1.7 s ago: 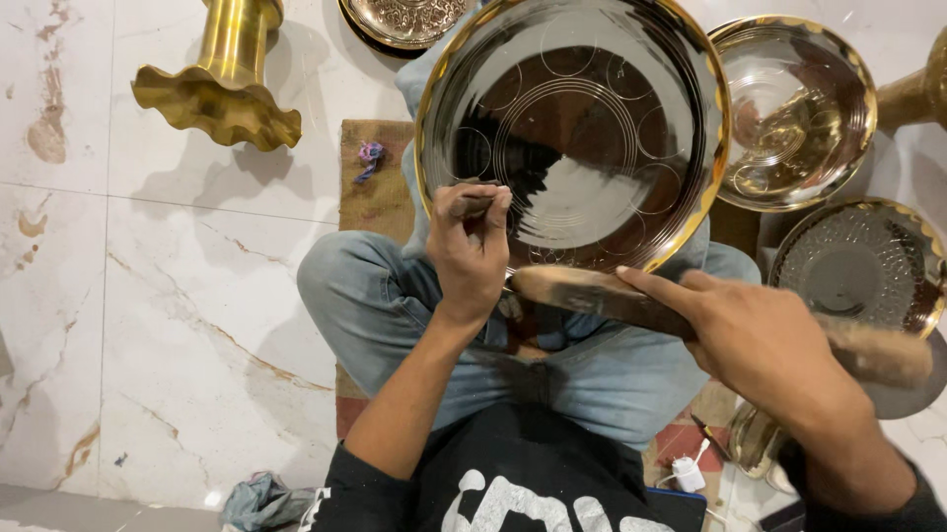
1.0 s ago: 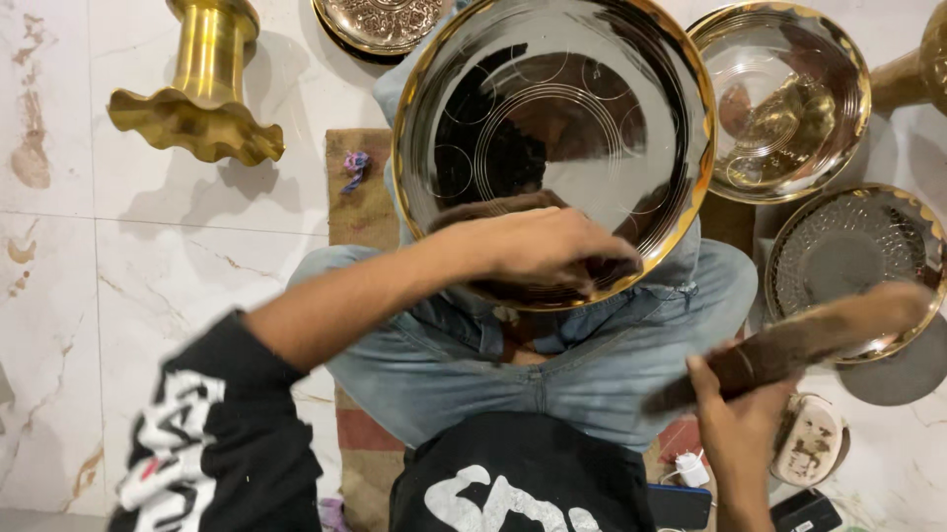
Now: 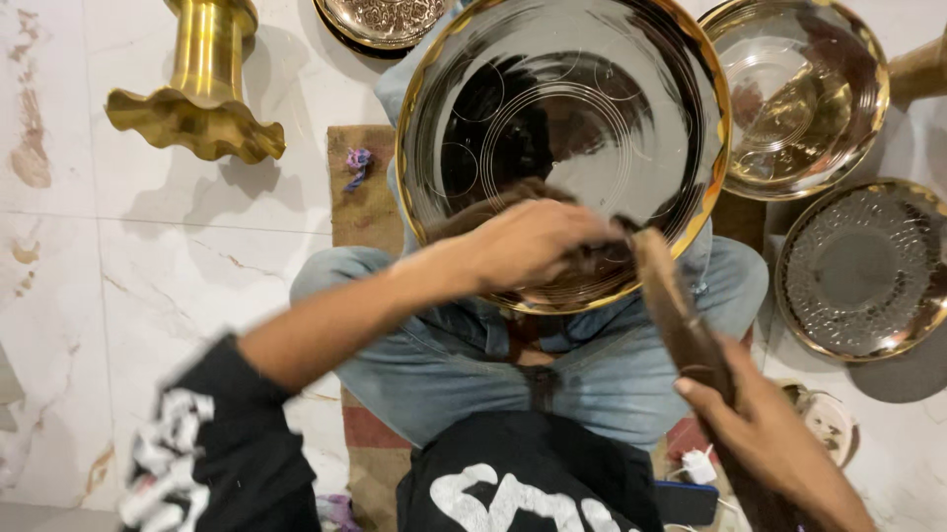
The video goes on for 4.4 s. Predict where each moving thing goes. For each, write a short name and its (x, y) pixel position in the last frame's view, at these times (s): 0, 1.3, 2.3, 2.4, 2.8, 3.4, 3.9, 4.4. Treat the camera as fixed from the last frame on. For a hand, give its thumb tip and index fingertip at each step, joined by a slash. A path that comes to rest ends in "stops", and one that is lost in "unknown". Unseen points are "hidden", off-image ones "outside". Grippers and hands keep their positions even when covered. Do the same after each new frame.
long wooden striking stick: (707, 377) (719, 184) (683, 368) (705, 372) (790, 359) (757, 232) (696, 172) (677, 186)
small metal chisel: (604, 236) (564, 231) (607, 275) (627, 252) (622, 276) (583, 234) (513, 233) (520, 240)
left hand: (582, 257)/(626, 225) (558, 254)/(575, 215) (597, 301)/(639, 281) (602, 287)/(643, 250) (597, 297)/(649, 268) (572, 263)/(592, 222) (540, 244)/(508, 212) (541, 245)/(530, 214)
right hand: (684, 390)/(701, 354) (720, 245)/(714, 140) (649, 387)/(719, 349) (652, 386)/(747, 346) (699, 360)/(779, 333) (720, 300)/(765, 210) (718, 191)/(660, 119) (684, 218)/(625, 122)

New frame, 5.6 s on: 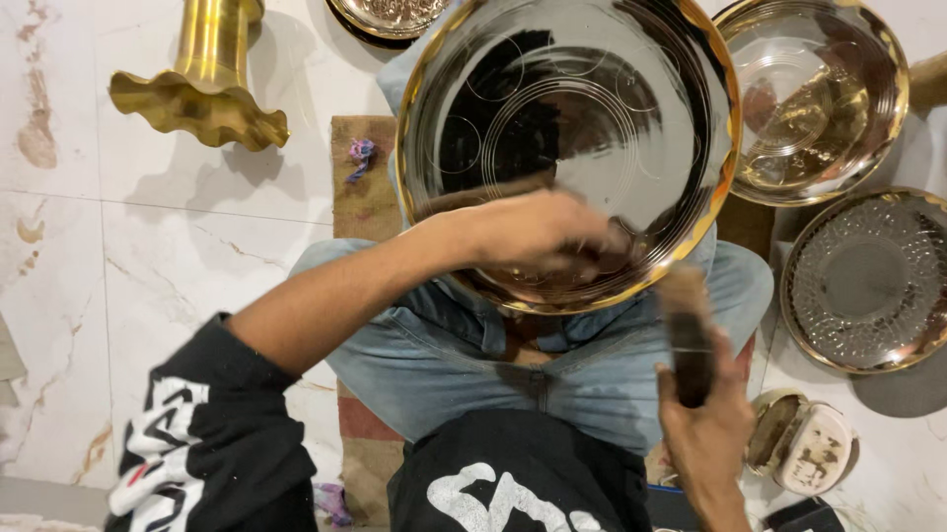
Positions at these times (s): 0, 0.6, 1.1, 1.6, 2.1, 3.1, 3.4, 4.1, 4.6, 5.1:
long wooden striking stick: (691, 362) (797, 357) (722, 260) (683, 187) (651, 185) (741, 328) (721, 347) (791, 334) (790, 234) (685, 195)
small metal chisel: (607, 247) (616, 266) (581, 231) (508, 238) (503, 244) (605, 266) (607, 277) (614, 245) (587, 219) (518, 232)
left hand: (600, 273)/(626, 255) (596, 288)/(645, 261) (571, 255)/(600, 209) (536, 240)/(504, 215) (535, 239)/(505, 223) (584, 291)/(616, 262) (583, 303)/(613, 278) (595, 269)/(645, 240) (588, 246)/(617, 200) (536, 232)/(518, 208)
right hand: (663, 372)/(731, 330) (723, 342)/(792, 330) (729, 306)/(760, 236) (727, 227)/(672, 125) (706, 211)/(612, 132) (684, 354)/(737, 307) (677, 359)/(721, 343) (720, 348)/(815, 316) (726, 286)/(771, 207) (741, 219)/(650, 145)

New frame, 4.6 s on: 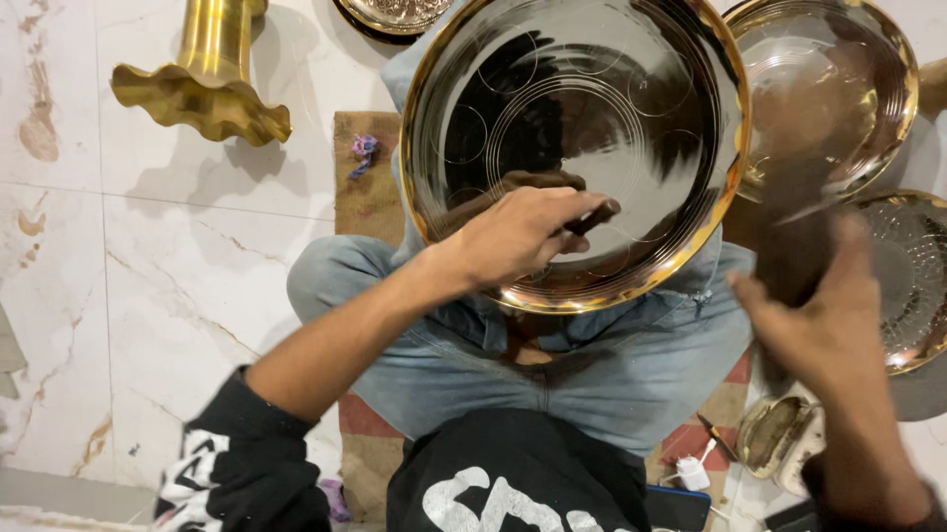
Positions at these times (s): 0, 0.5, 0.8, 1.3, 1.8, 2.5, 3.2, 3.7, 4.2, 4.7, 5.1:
long wooden striking stick: (795, 236) (690, 196) (714, 176) (638, 163) (749, 194) (800, 310) (706, 322) (766, 155) (609, 142) (629, 215) (661, 160)
small metal chisel: (590, 219) (521, 231) (505, 232) (512, 226) (579, 213) (581, 183) (620, 245) (559, 196) (510, 216) (503, 219) (497, 221)
left hand: (591, 246)/(621, 199) (539, 231)/(521, 207) (536, 232)/(504, 214) (537, 229)/(522, 217) (572, 240)/(584, 209) (596, 215)/(615, 168) (587, 257)/(647, 236) (564, 217)/(572, 176) (538, 222)/(516, 216) (528, 238)/(501, 211) (532, 220)/(505, 219)
right hand: (730, 288)/(776, 209) (746, 220)/(655, 145) (732, 199)/(647, 114) (676, 207)/(591, 90) (749, 268)/(759, 172) (725, 335)/(806, 301) (687, 339)/(753, 314) (748, 238)/(754, 142) (650, 209)/(619, 39) (706, 243)/(569, 184) (690, 180)/(576, 103)

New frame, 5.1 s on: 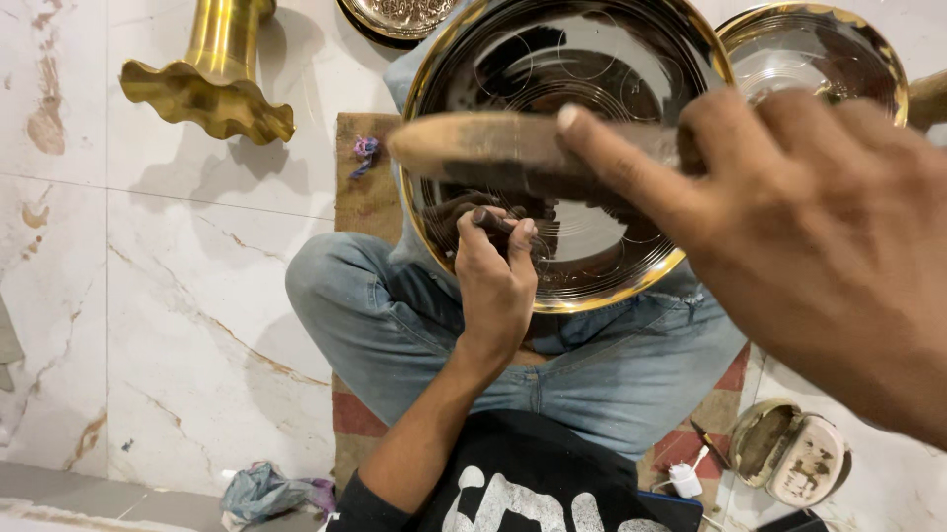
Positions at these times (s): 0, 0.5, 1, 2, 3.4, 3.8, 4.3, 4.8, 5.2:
long wooden striking stick: (651, 163) (683, 180) (705, 155) (746, 305) (740, 307) (753, 166) (742, 195) (704, 229) (784, 228)
small metal chisel: (494, 223) (516, 226) (547, 200) (591, 209) (612, 232) (569, 184) (386, 174) (326, 240) (373, 214)
left hand: (529, 222)/(502, 220) (539, 218)/(517, 211) (558, 219)/(548, 202) (585, 239)/(607, 192) (586, 252)/(641, 227) (569, 211)/(576, 167) (422, 178)/(404, 159) (355, 238)/(329, 223) (421, 218)/(392, 194)
right hand: (680, 183)/(570, 106) (704, 203)/(599, 125) (737, 227)/(707, 116) (676, 338)/(761, 296) (683, 344)/(785, 292) (745, 227)/(788, 105) (701, 256)/(778, 139) (653, 259)/(741, 199) (700, 269)/(787, 225)

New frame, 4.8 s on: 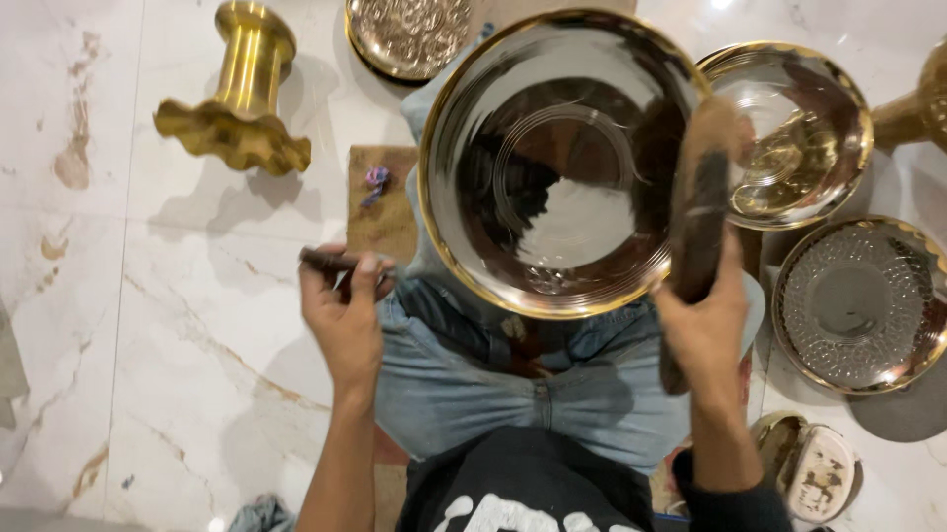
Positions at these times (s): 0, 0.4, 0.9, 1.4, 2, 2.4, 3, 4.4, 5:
long wooden striking stick: (698, 244) (773, 240) (738, 338) (755, 317) (729, 308) (788, 347) (725, 286) (732, 299) (735, 343)
small metal chisel: (340, 262) (387, 235) (618, 227) (621, 240) (613, 237) (596, 227) (599, 246) (509, 220) (605, 232)
left hand: (368, 260)/(343, 246) (432, 238)/(405, 216) (595, 254)/(649, 213) (605, 263)/(656, 229) (583, 255)/(633, 222) (601, 254)/(620, 202) (573, 268)/(627, 231) (534, 230)/(518, 204) (595, 256)/(635, 208)
right hand: (653, 274)/(730, 214) (698, 282)/(775, 238) (668, 365)/(729, 334) (699, 346)/(746, 309) (716, 348)/(749, 276) (682, 358)/(721, 344) (730, 324)/(752, 260) (674, 326)/(757, 274) (681, 379)/(728, 349)

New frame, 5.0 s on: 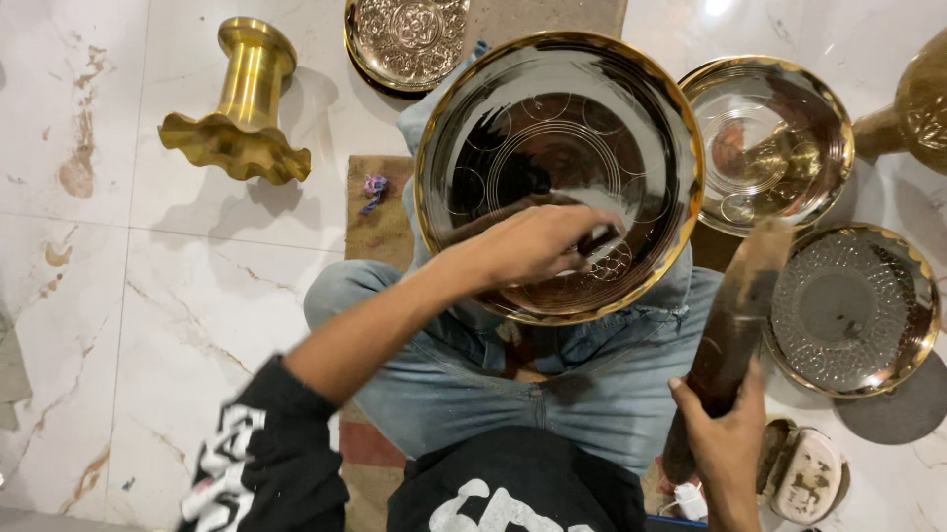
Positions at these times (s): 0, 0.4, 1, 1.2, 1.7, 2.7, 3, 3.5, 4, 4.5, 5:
long wooden striking stick: (725, 347) (704, 340) (741, 298) (738, 242) (702, 205) (645, 196) (709, 202) (666, 188) (723, 303) (717, 311) (794, 294)
small metal chisel: (596, 239) (604, 261) (590, 248) (572, 237) (506, 260) (500, 246) (520, 239) (543, 228) (595, 248) (565, 211) (588, 247)
left hand: (587, 263)/(625, 216) (586, 278)/(639, 258) (580, 275)/(616, 235) (572, 261)/(589, 224) (530, 253)/(508, 241) (527, 246)/(512, 245) (542, 242)/(525, 233) (547, 246)/(552, 217) (584, 270)/(612, 240) (588, 228)/(589, 188) (579, 269)/(613, 229)
right hand: (672, 383)/(718, 353) (670, 379)/(738, 324) (692, 326)/(764, 268) (713, 282)/(764, 188) (658, 217)/(538, 175) (630, 204)/(548, 130) (689, 219)/(603, 167) (698, 248)/(668, 142) (697, 339)/(755, 267) (700, 356)/(739, 278) (723, 312)/(795, 272)

